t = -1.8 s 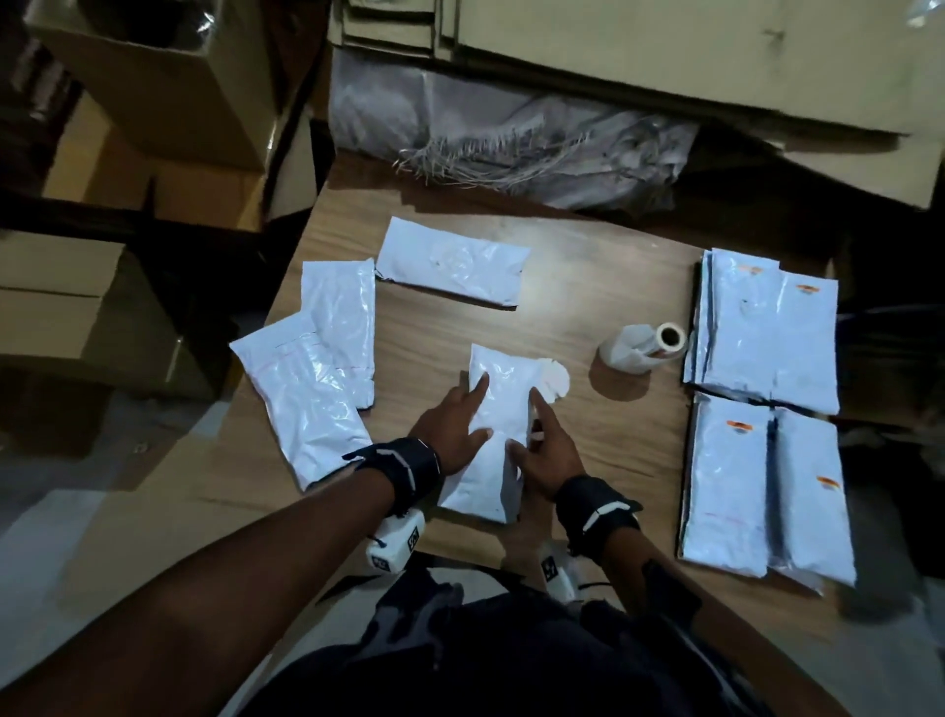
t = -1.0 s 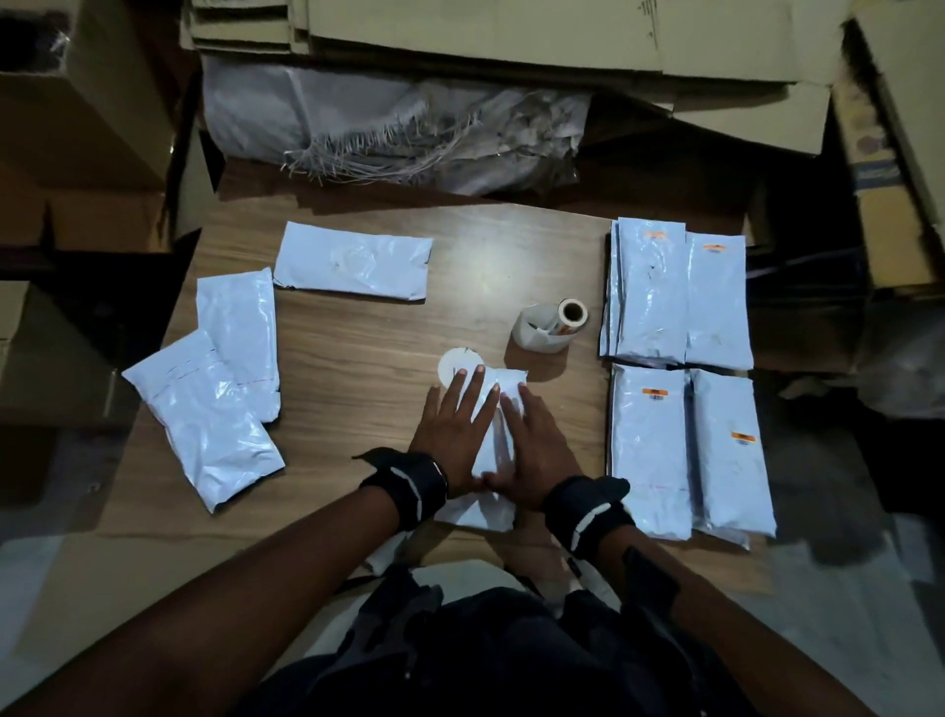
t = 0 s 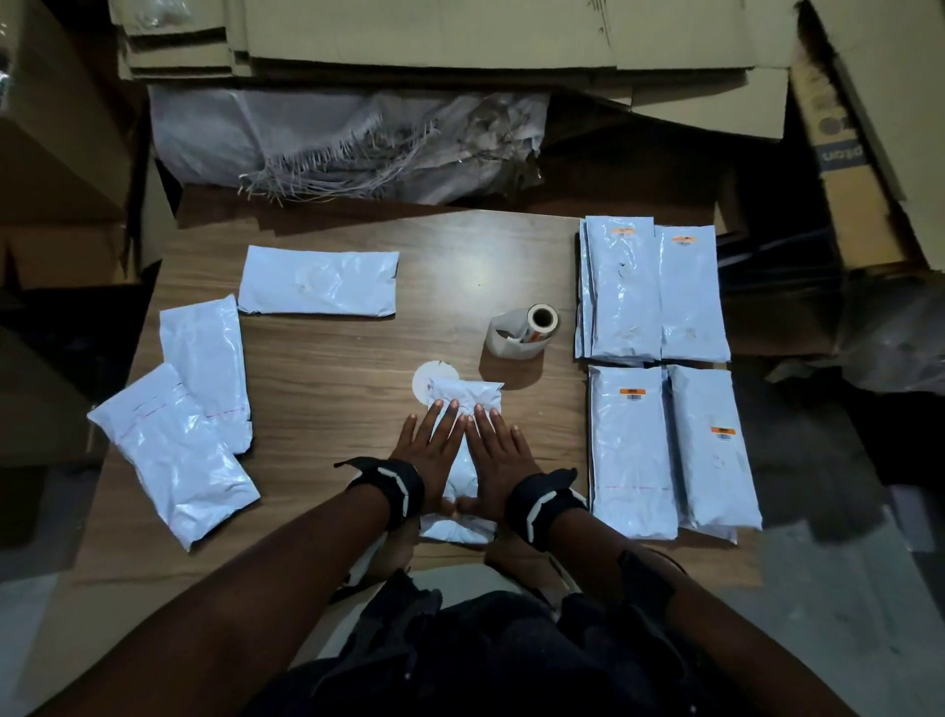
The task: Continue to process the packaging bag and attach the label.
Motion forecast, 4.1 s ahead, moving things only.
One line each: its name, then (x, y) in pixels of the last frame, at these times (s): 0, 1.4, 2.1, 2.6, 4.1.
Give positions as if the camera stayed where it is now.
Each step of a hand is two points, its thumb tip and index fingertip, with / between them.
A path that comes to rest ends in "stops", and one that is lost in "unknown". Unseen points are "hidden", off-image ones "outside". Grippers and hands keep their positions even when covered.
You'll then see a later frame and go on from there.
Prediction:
left hand: (465, 509)/(455, 414) (539, 358)/(539, 341) (533, 353)/(551, 338) stops
right hand: (449, 503)/(472, 417) (553, 347)/(557, 329) (552, 349)/(547, 344) (547, 347)/(545, 346) (560, 349)/(560, 356)

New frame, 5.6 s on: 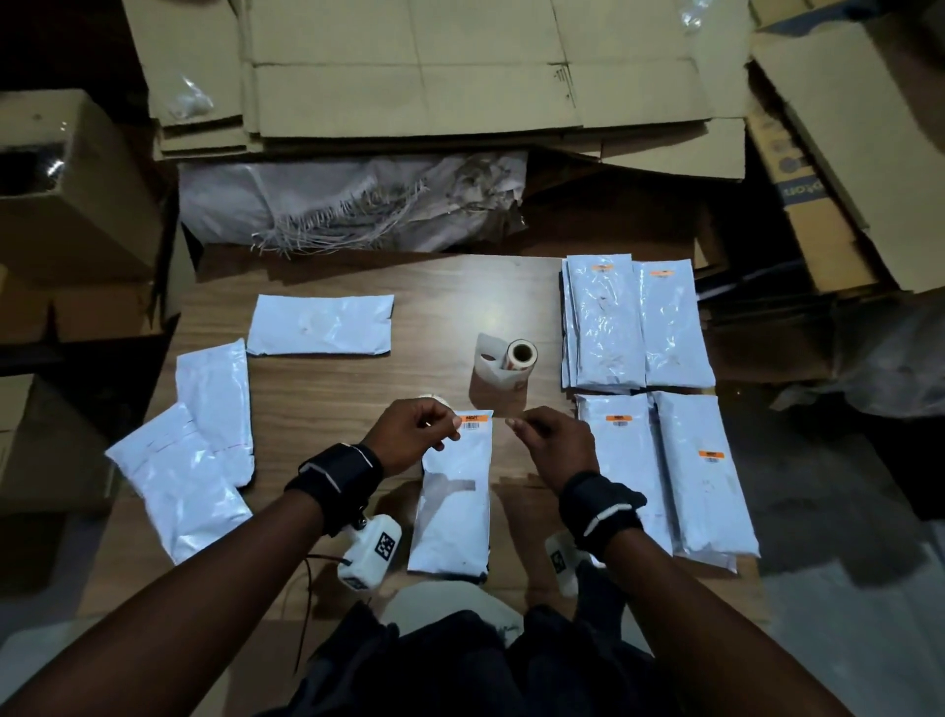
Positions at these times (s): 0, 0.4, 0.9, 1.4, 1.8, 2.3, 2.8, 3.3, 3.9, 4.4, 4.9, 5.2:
white plastic packaging bag: (453, 494) (453, 494) (453, 494) (453, 494) (455, 490) (454, 492) (453, 490) (463, 496) (591, 476) (625, 478) stops
orange and white barcode label: (474, 421) (467, 436) (457, 438) (459, 442) (458, 442) (460, 442) (460, 442) (465, 447) (597, 424) (627, 424) stops
left hand: (456, 420)/(453, 431) (455, 434)/(452, 444) (443, 434)/(439, 445) (442, 440)/(439, 449) (442, 446)/(433, 428) (453, 478)/(443, 433) (443, 471)/(419, 434) (450, 541)/(439, 448) (578, 523)/(569, 430) (629, 527)/(606, 428) (637, 522)/(628, 411) (633, 519)/(628, 414)
right hand: (510, 421)/(515, 429) (479, 441)/(479, 447) (471, 440)/(473, 452) (472, 445)/(473, 458) (474, 445)/(480, 434) (459, 478)/(481, 439) (465, 471)/(489, 442) (468, 528)/(496, 453) (592, 523)/(617, 437) (636, 506)/(648, 445) (619, 501)/(634, 424) (622, 498)/(634, 427)

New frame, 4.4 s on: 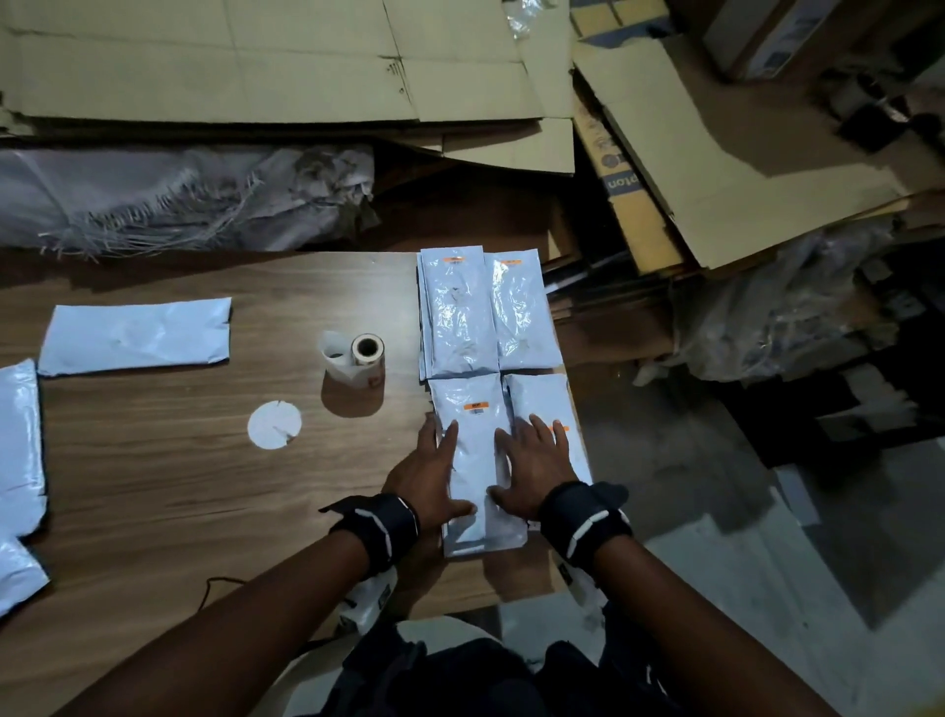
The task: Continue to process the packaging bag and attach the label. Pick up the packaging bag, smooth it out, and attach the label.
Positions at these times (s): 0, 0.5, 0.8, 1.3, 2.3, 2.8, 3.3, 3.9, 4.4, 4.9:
white plastic packaging bag: (475, 461) (478, 463) (481, 463) (480, 462) (463, 446) stops
white plastic packaging bag: (15, 574) (15, 574) (15, 574) (15, 574) (15, 574) (15, 574) (32, 529) (29, 534) (130, 506) (269, 479)
left hand: (479, 509)/(454, 414) (488, 503)/(477, 396) (487, 501)/(479, 399) (489, 499)/(478, 399) (276, 423)/(251, 356) (44, 476)/(1, 419) outside outside (23, 523)/(2, 502) (150, 493)/(182, 466)
right hand: (486, 487)/(497, 426) (472, 485)/(483, 408) (473, 481)/(486, 411) (468, 483)/(484, 411) (296, 427)/(296, 347) (76, 481)/(68, 406) outside outside (94, 499)/(94, 466) (274, 476)/(260, 466)

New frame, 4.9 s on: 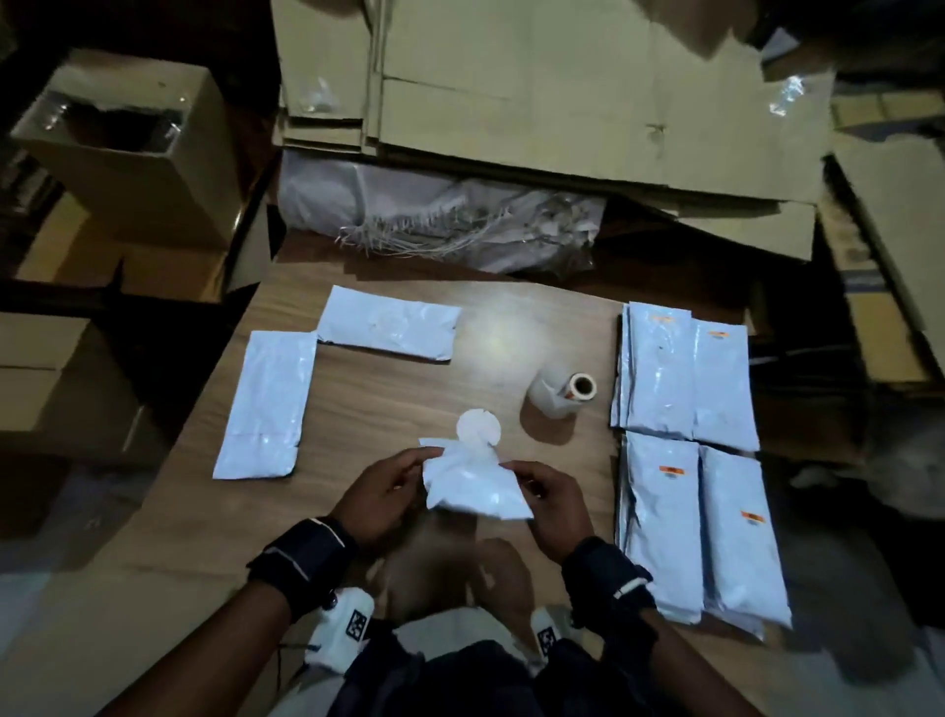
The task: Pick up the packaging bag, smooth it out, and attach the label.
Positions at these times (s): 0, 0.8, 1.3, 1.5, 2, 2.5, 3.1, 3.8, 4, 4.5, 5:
white plastic packaging bag: (472, 479) (494, 510) (491, 511) (490, 509) (490, 508) (497, 510) (514, 505) stops
left hand: (424, 469)/(443, 453) (501, 537)/(482, 452) (498, 564)/(500, 453) (501, 563)/(498, 452) (504, 561)/(506, 447) (505, 568)/(506, 452) (525, 561)/(524, 467) (578, 416)/(558, 407) (573, 401)/(555, 404) (572, 406)/(560, 406) (570, 407)/(565, 405)
right hand: (507, 484)/(501, 472) (532, 487)/(542, 457) (494, 508)/(505, 465) (495, 509)/(506, 466) (492, 514)/(502, 476) (502, 508)/(509, 461) (533, 500)/(543, 462) (585, 425)/(580, 418) (580, 418)/(573, 418) (579, 420)/(570, 419) (583, 427)/(574, 422)

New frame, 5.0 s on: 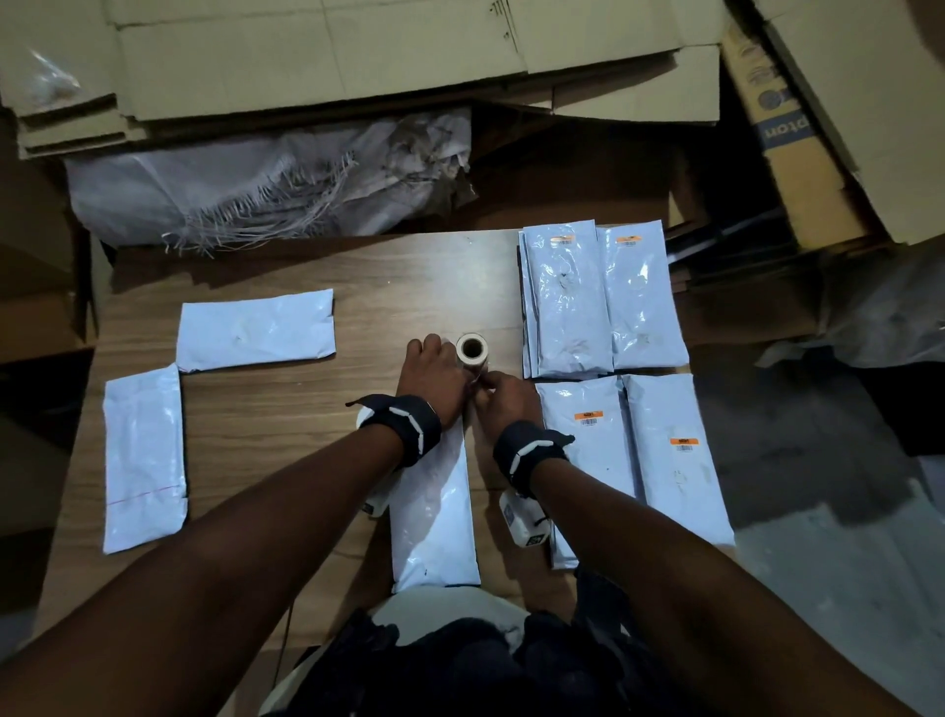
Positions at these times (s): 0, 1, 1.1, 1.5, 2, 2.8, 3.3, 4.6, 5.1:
white plastic packaging bag: (434, 504) (434, 504) (434, 504) (434, 504) (434, 504) (434, 504) (434, 504) (425, 512) (499, 486)
orange and white barcode label: hidden (495, 413) (492, 414) (464, 444) (422, 473) (423, 480) (425, 478) (422, 494) (498, 465)
left hand: (463, 377)/(462, 374) (433, 397)/(437, 389) (427, 405)/(436, 387) (450, 435)/(443, 462) (404, 472)/(410, 482) (413, 477)/(411, 489) (420, 478)/(417, 485) (417, 557)/(393, 473) (482, 539)/(485, 458)
right hand: (484, 394)/(477, 389) (497, 411)/(500, 413) (496, 413)/(500, 426) (473, 444)/(495, 464) (439, 466)/(441, 474) (433, 473)/(436, 478) (435, 475)/(440, 477) (431, 537)/(446, 473) (511, 518)/(531, 437)

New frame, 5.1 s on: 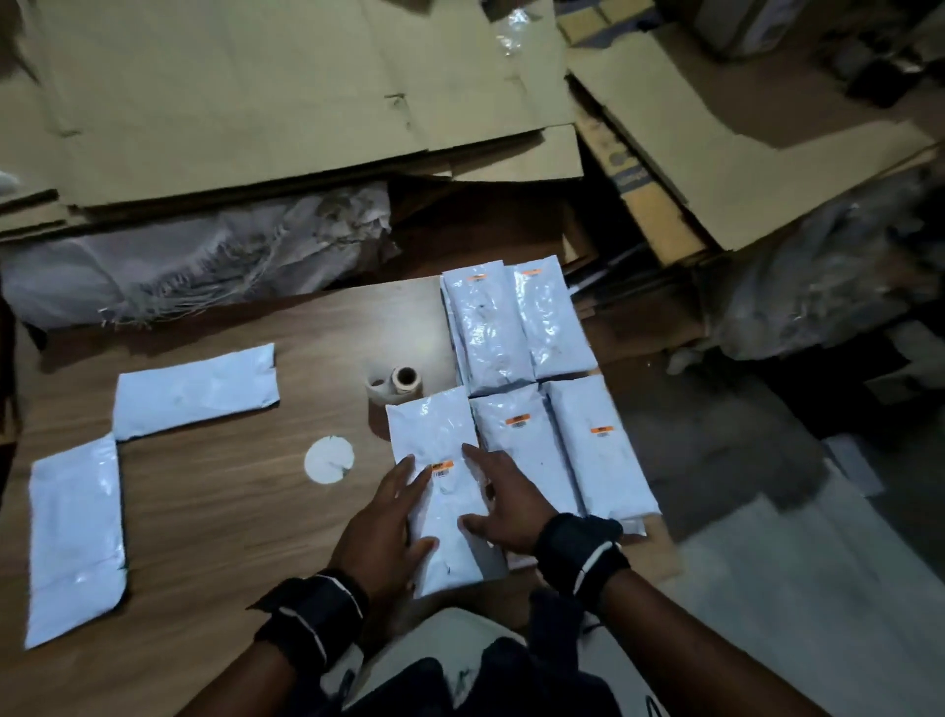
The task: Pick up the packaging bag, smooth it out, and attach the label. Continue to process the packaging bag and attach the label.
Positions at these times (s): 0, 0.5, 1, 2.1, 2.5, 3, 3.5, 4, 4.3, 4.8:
white plastic packaging bag: (444, 489) (550, 439) (532, 459) (526, 472) (523, 471) (519, 450) stops
white plastic packaging bag: (75, 538) (75, 538) (75, 538) (75, 538) (75, 538) (75, 538) (116, 526) (122, 526) (133, 543) (216, 528)
orange and white barcode label: (440, 469) (548, 420) (532, 437) hidden hidden (522, 445) stops
left hand: (434, 540)/(427, 463) (550, 483)/(545, 411) (548, 502)/(522, 402) (524, 503)/(529, 409) (496, 484)/(487, 395) (301, 493)/(269, 433) (52, 561)/outside (84, 568)/(46, 557) (93, 568)/(60, 572) (156, 546)/(157, 552)
right hand: (458, 516)/(468, 441) (560, 471)/(571, 395) (543, 473)/(551, 422) (520, 496)/(528, 448) (496, 482)/(499, 416) (307, 492)/(296, 427) (93, 541)/(99, 488) (94, 551)/(107, 513) (105, 552)/(126, 540) (209, 534)/(219, 531)

